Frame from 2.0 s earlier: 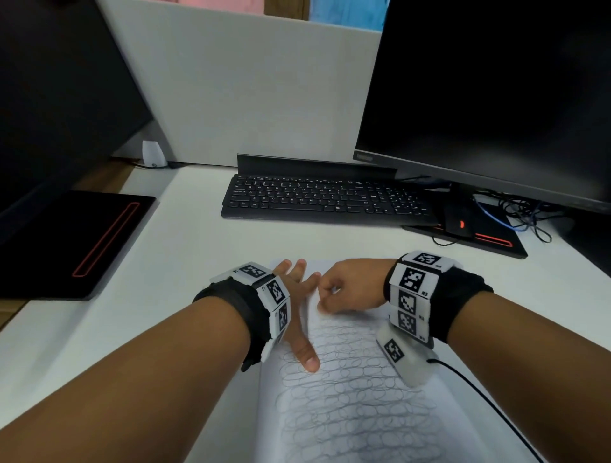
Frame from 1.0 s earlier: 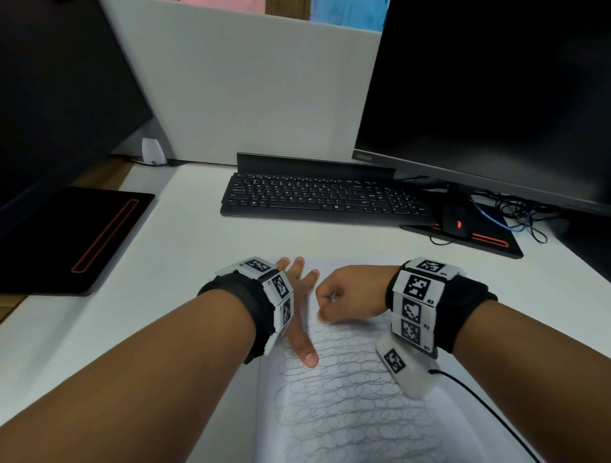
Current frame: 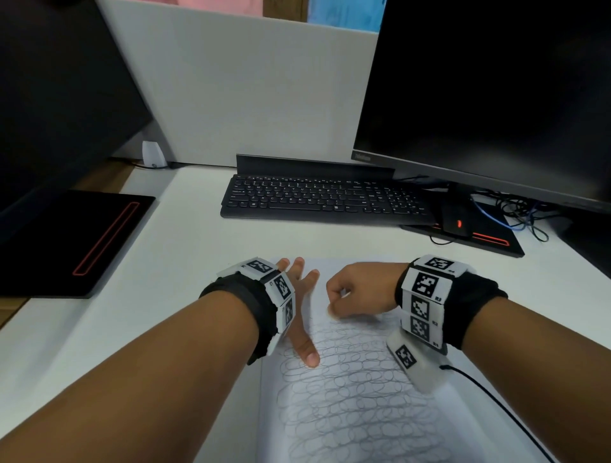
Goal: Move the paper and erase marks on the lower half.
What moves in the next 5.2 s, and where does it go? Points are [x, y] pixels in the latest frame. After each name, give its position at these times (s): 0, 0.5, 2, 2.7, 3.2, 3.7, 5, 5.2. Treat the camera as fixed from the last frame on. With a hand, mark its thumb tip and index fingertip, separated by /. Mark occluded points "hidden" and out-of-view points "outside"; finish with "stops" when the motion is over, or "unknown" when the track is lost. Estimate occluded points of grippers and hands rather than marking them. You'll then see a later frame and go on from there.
white eraser: [340, 298] [347, 292] [362, 284] [342, 295] [343, 289] [344, 287] [352, 297] [353, 294]
left hand: [308, 362]/[316, 267] [308, 361]/[317, 266] [341, 356]/[352, 268] [333, 363]/[346, 271] [329, 364]/[352, 275] stops
right hand: [327, 309]/[344, 310] [332, 303]/[348, 305] [352, 300]/[350, 286] [336, 310]/[338, 304] [337, 309]/[337, 303] [341, 304]/[339, 300] [346, 320]/[344, 315] [346, 318]/[346, 313]

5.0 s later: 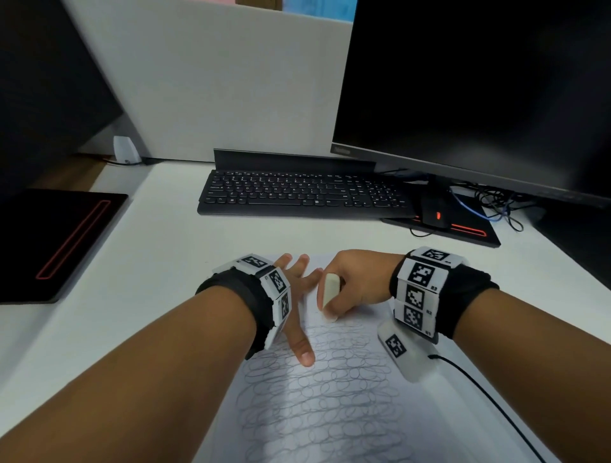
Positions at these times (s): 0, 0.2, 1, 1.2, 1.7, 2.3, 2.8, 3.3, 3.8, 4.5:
white eraser: [331, 292] [332, 289] [339, 280] [340, 277] [340, 292] [346, 282] [350, 275] [351, 286] [352, 293] [363, 273]
left hand: [305, 360]/[327, 268] [304, 360]/[330, 269] [306, 359]/[325, 267] [306, 361]/[326, 268] [306, 360]/[324, 268] [306, 360]/[324, 268] [306, 357]/[325, 268] [346, 362]/[344, 272] [342, 355]/[346, 267] [342, 353]/[352, 269]
right hand: [325, 315]/[324, 310] [325, 313]/[326, 308] [333, 301]/[333, 297] [335, 300]/[333, 296] [337, 316]/[337, 312] [341, 305]/[341, 302] [345, 296]/[344, 292] [348, 306]/[345, 301] [350, 315]/[348, 310] [359, 294]/[356, 288]

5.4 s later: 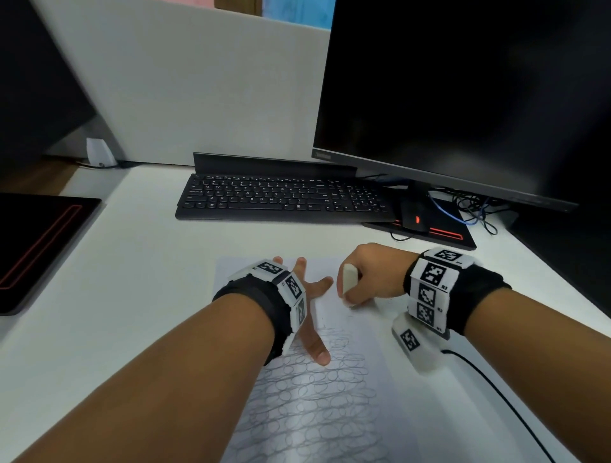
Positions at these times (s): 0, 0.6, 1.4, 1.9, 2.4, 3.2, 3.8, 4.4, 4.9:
white eraser: [349, 281] [348, 287] [348, 287] [339, 297] [241, 299] [235, 298] [241, 297] [241, 304] [228, 301]
left hand: [323, 359]/[330, 273] [324, 359]/[330, 273] [322, 363]/[329, 275] [246, 362]/[262, 261] [219, 380]/[243, 275] [220, 375]/[247, 278] [220, 377]/[245, 273] [219, 377]/[241, 272] [226, 379]/[258, 295]
right hand: [346, 303]/[343, 297] [348, 311]/[345, 306] [349, 308]/[348, 302] [347, 317]/[344, 312] [239, 318]/[232, 311] [235, 318]/[225, 315] [240, 320]/[234, 316] [244, 327]/[238, 325] [231, 319]/[217, 310]

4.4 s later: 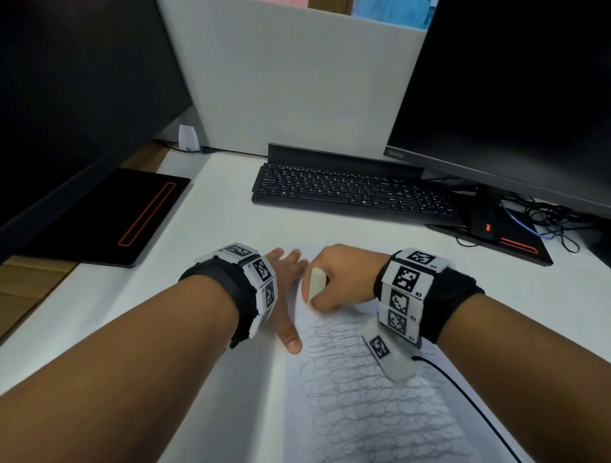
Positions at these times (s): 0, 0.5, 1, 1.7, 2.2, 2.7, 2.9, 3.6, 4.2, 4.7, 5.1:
white eraser: [316, 285] [306, 280] [321, 285] [330, 285] [336, 279] [340, 277] [336, 296] [345, 281] [346, 280] [341, 300] [353, 280]
left hand: [293, 348]/[312, 257] [301, 350]/[327, 280] [295, 350]/[322, 264] [294, 350]/[314, 260] [294, 350]/[313, 259] [295, 351]/[314, 260] [295, 350]/[313, 259] [294, 351]/[313, 260] [333, 353]/[349, 269] [334, 351]/[349, 269] [331, 353]/[343, 265]
right hand: [318, 306]/[311, 304] [306, 297]/[299, 286] [318, 306]/[314, 303] [326, 305]/[322, 302] [331, 299]/[327, 296] [332, 299]/[330, 295] [333, 317]/[329, 313] [340, 298]/[337, 294] [344, 301]/[339, 296] [340, 318]/[338, 312] [346, 305]/[344, 296]

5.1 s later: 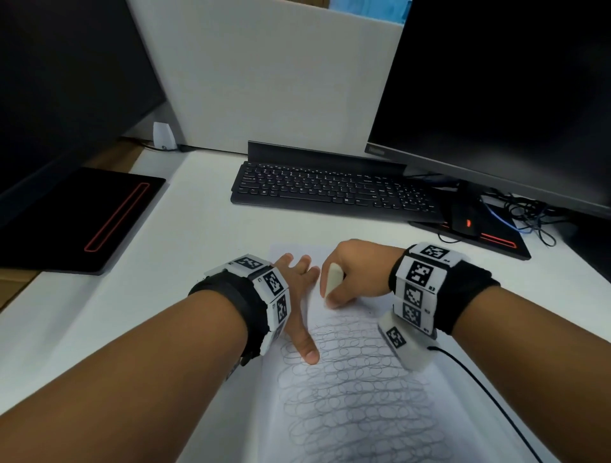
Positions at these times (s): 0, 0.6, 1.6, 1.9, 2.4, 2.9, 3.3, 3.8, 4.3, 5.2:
white eraser: [334, 281] [337, 281] [341, 298] [345, 296] [349, 297] [356, 278] [355, 279] [357, 282] [363, 284] [373, 284]
left hand: [312, 357]/[325, 265] [310, 357]/[321, 265] [310, 357]/[319, 263] [311, 357]/[319, 264] [311, 357]/[319, 264] [308, 356]/[320, 263] [348, 350]/[347, 260] [345, 361]/[343, 266] stops
right hand: [327, 306]/[325, 298] [330, 303]/[329, 296] [334, 321]/[331, 314] [340, 318]/[335, 313] [344, 321]/[340, 315] [349, 298]/[347, 294] [349, 301]/[350, 295] [355, 304]/[353, 299] [357, 308]/[353, 301] [365, 306]/[362, 301]

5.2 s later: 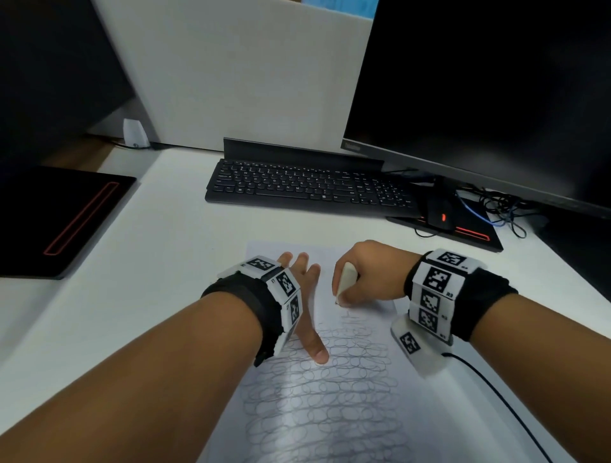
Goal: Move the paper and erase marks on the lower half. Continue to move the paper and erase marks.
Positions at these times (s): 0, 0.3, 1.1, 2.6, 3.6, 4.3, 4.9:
white eraser: [347, 280] [352, 278] [357, 273] [366, 294] [380, 291] [384, 285] [264, 296]
left hand: [320, 358]/[317, 262] [320, 359]/[317, 263] [321, 359]/[316, 267] [353, 358]/[341, 269] [352, 357]/[341, 266] [319, 336]/[310, 238] [237, 362]/[243, 261]
right hand: [340, 302]/[337, 297] [345, 300]/[342, 293] [350, 294]/[348, 289] [361, 319]/[355, 312] [374, 314]/[370, 309] [372, 301]/[374, 304] [261, 277]/[238, 294]

